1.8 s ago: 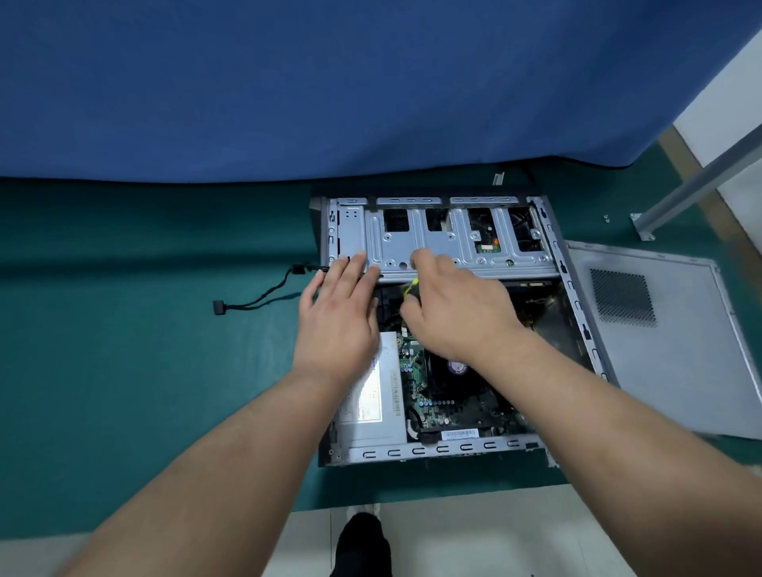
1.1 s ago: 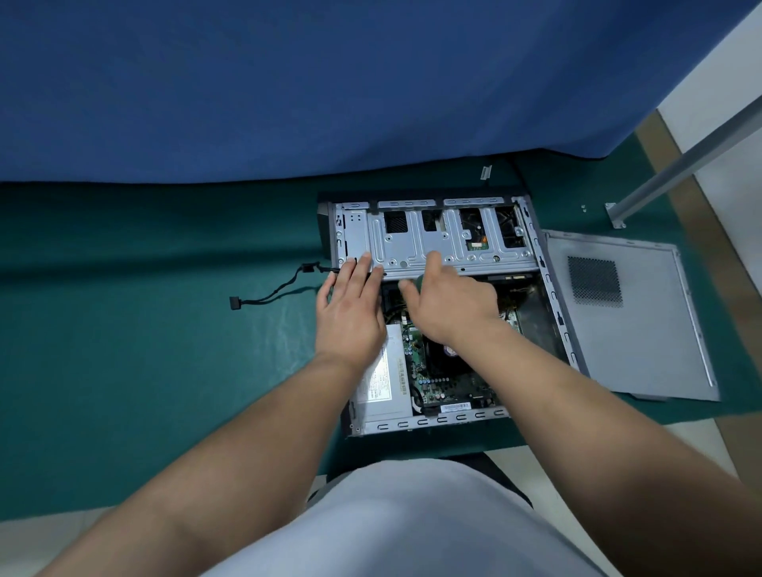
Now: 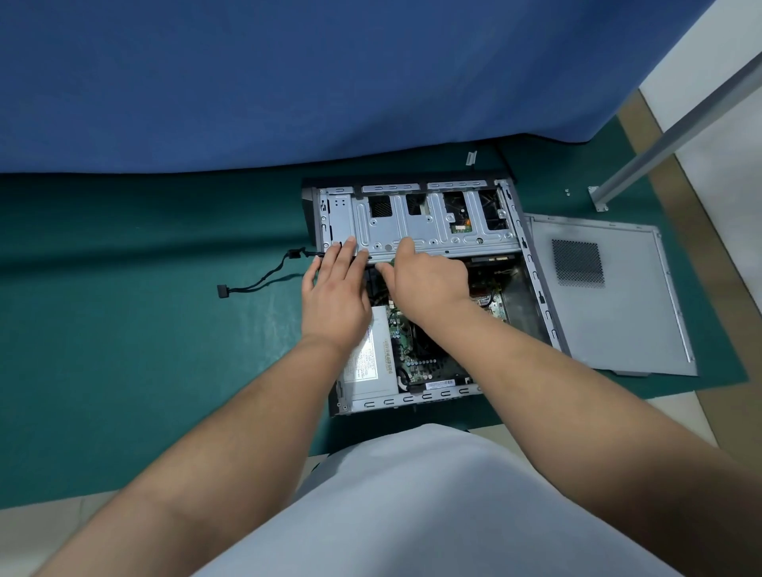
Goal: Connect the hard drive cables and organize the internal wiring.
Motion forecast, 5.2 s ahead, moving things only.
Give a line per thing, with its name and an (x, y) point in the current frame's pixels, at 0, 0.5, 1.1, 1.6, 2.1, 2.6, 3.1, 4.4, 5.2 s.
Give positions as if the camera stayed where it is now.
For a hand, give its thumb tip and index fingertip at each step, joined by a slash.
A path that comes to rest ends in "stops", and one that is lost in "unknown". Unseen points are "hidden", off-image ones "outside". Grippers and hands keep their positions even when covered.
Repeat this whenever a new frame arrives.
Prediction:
yellow and black screwdriver: hidden (395, 267) (396, 274) (399, 268) (451, 273) (508, 293) (569, 244) hidden hidden
black internal motherboard cable: hidden hidden hidden hidden (478, 351) (478, 351) (478, 351) (472, 334) (482, 322)
left hand: (357, 284)/(359, 249) (357, 285)/(360, 251) (356, 286)/(359, 249) (356, 287)/(361, 250) (366, 290)/(379, 252) (455, 288)/(453, 282) (448, 235)/(437, 208) (459, 295)/(462, 285) (470, 324)/(477, 310)
right hand: (383, 261)/(406, 250) (387, 260)/(411, 243) (402, 269)/(410, 253) (400, 265)/(416, 257) (468, 260)/(473, 261) (525, 289)/(540, 288) (573, 248)/(577, 274) (487, 340)/(488, 341) (491, 336)/(486, 325)

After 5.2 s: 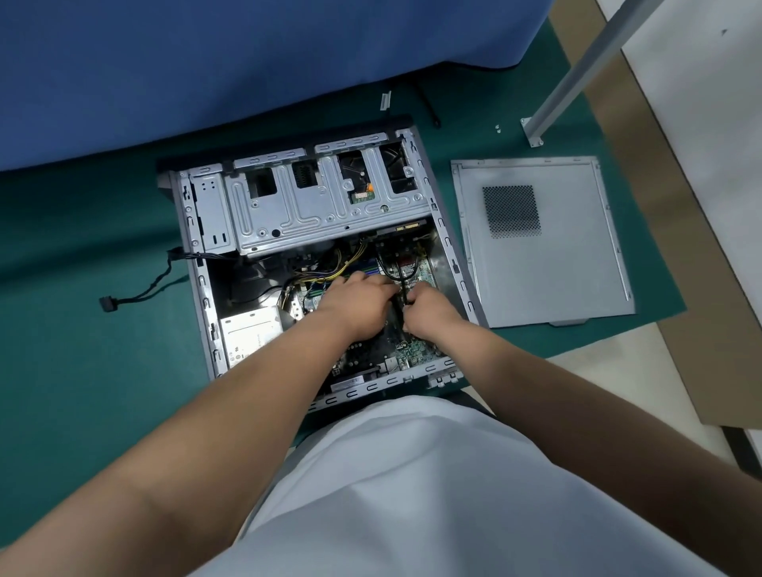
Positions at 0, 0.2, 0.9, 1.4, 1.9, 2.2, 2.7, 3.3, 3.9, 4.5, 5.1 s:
black internal motherboard cable: (404, 295) (399, 297) (396, 300) (400, 303) (398, 292) (386, 293) (398, 288) (389, 291) (393, 285) (390, 285) (404, 340)
left hand: (385, 302)/(396, 283) (384, 303)/(395, 280) (387, 299)/(396, 269) (392, 300)/(391, 272) (379, 295)/(378, 278) (370, 285)/(372, 257) (376, 279)/(374, 251) (378, 279)/(378, 250) (381, 281)/(382, 263) (380, 279)/(380, 258) (366, 301)/(360, 267)
right hand: (409, 311)/(407, 298) (409, 312)/(399, 297) (416, 322)/(408, 315) (424, 343)/(411, 319) (404, 306)/(408, 290) (396, 303)/(387, 265) (408, 311)/(400, 268) (392, 309)/(392, 273) (400, 323)/(397, 289) (404, 320)/(394, 274) (418, 327)/(392, 284)

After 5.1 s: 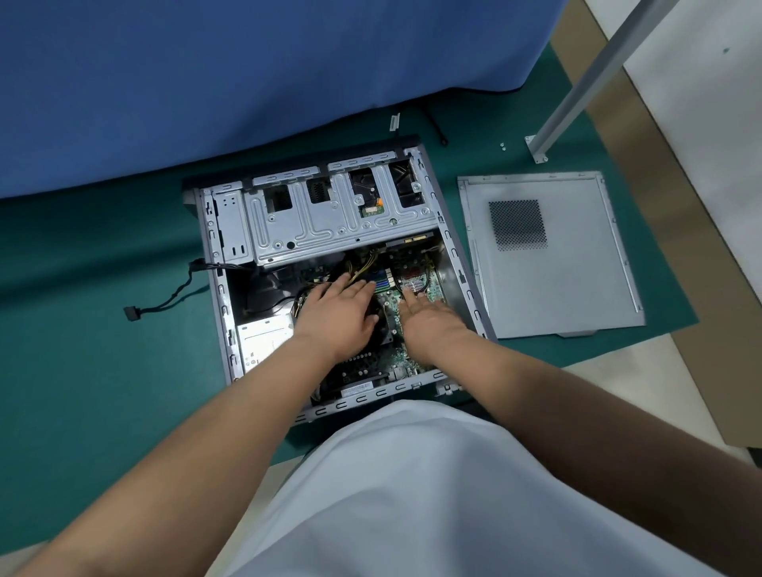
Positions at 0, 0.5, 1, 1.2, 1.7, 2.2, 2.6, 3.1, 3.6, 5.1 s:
black SATA power cable: (181, 288) (164, 307) (217, 218) (285, 220) (365, 207) (460, 215) (447, 272) (435, 302) (418, 283) (429, 283)
left hand: (376, 309)/(371, 277) (228, 262)/(210, 269) (254, 255)/(252, 247) (314, 271)/(318, 262) (364, 312)/(349, 331) (349, 323)/(322, 324) (377, 347)/(331, 349) (346, 314)/(334, 297) (405, 263)/(411, 267) (403, 252)/(391, 214)
right hand: (426, 335)/(402, 294) (375, 281)/(370, 273) (318, 247)/(317, 254) (297, 205)/(292, 233) (354, 186)/(354, 192) (474, 139)/(460, 167) (440, 197)/(426, 212) (410, 267)/(398, 278) (415, 264)/(419, 264) (439, 254)/(440, 250)

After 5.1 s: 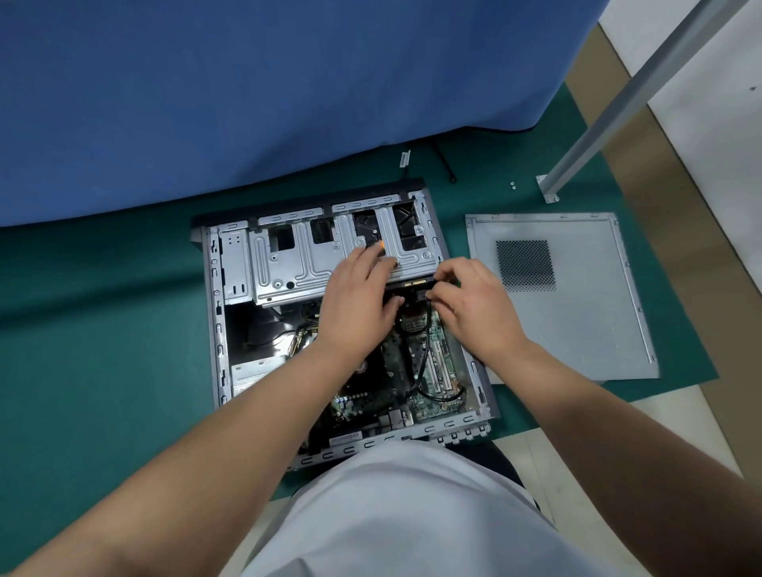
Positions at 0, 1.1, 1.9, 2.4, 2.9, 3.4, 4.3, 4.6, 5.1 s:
black SATA power cable: (427, 327) (424, 329) (425, 332) (425, 332) (409, 327) stops
left hand: (401, 297)/(391, 258) (414, 289)/(385, 252) (414, 286)/(385, 254) (413, 287)/(384, 255) (396, 290)/(387, 252) (388, 286)/(389, 250) (273, 289)/(340, 249) (270, 274)/(337, 232) (312, 277)/(330, 232)
right hand: (437, 300)/(439, 296) (432, 295)/(437, 267) (435, 290)/(437, 266) (436, 288)/(437, 268) (434, 292)/(435, 269) (436, 287)/(436, 268) (448, 318)/(442, 260) (445, 303)/(443, 250) (443, 296)/(451, 259)

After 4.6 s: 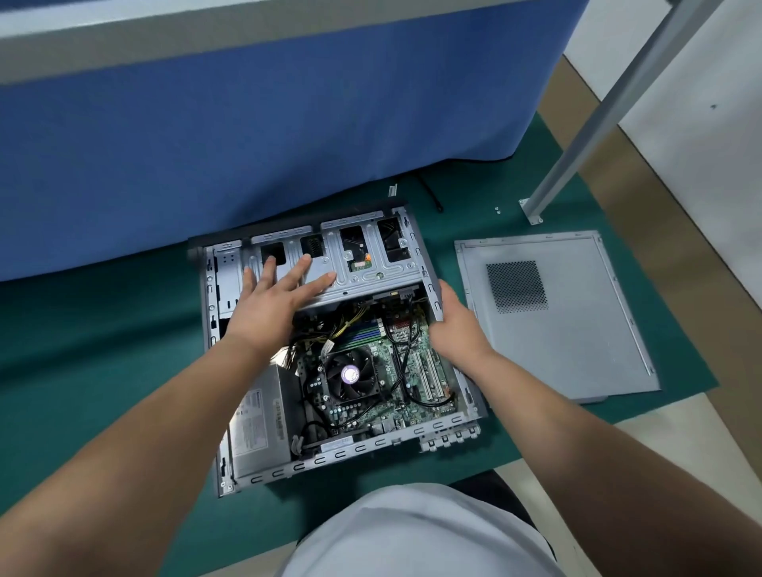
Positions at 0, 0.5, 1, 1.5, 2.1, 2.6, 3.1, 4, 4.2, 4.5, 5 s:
black SATA data cable with white tag: (424, 183) (424, 183) (424, 183) (424, 183) (438, 188) (445, 201) (359, 301) (362, 285) (369, 288) (365, 289) (375, 296)
left hand: (269, 312)/(332, 268) (310, 312)/(324, 268) (342, 241)/(344, 228) (357, 225)/(350, 204) (359, 223)/(352, 205) (374, 220)/(381, 224) (346, 300)/(365, 311) (353, 320)/(362, 320) (357, 325)/(366, 325) (347, 326)/(356, 329) (354, 352)/(363, 352)
right hand: (441, 329)/(435, 278) (439, 322)/(444, 286) (440, 295)/(444, 279) (445, 214)/(449, 211) (466, 232)/(467, 230) (496, 254)/(493, 252) (418, 293)/(413, 289) (357, 300)/(354, 300) (357, 291)/(357, 294) (360, 276)/(354, 275) (400, 230)/(393, 230)

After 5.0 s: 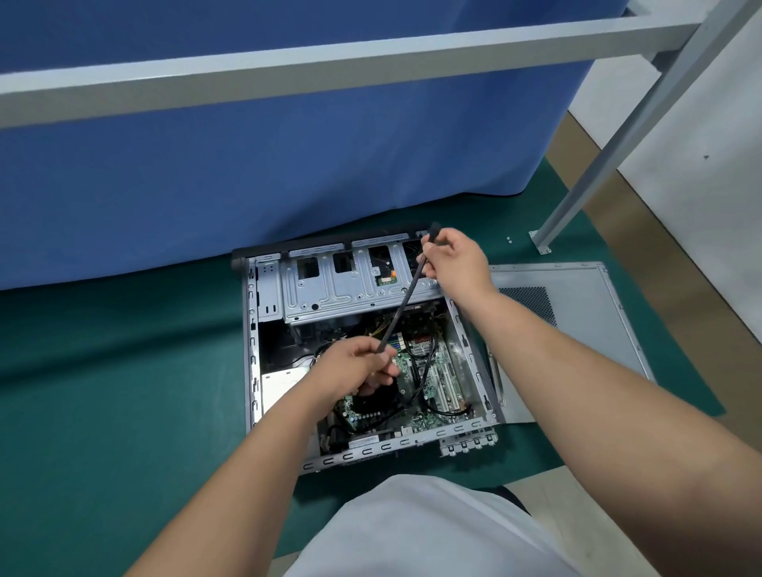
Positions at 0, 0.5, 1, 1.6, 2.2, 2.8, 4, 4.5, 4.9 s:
black SATA data cable with white tag: (402, 307) (411, 292) (397, 286) (409, 281) (396, 265) stops
left hand: (383, 355)/(391, 357) (391, 373)/(397, 366) (391, 366)/(396, 358) (413, 350)/(402, 342) (414, 339)/(410, 339) stops
right hand: (429, 247)/(423, 247) (403, 319)/(402, 324) (409, 304)/(394, 281) (403, 277)/(404, 246) stops

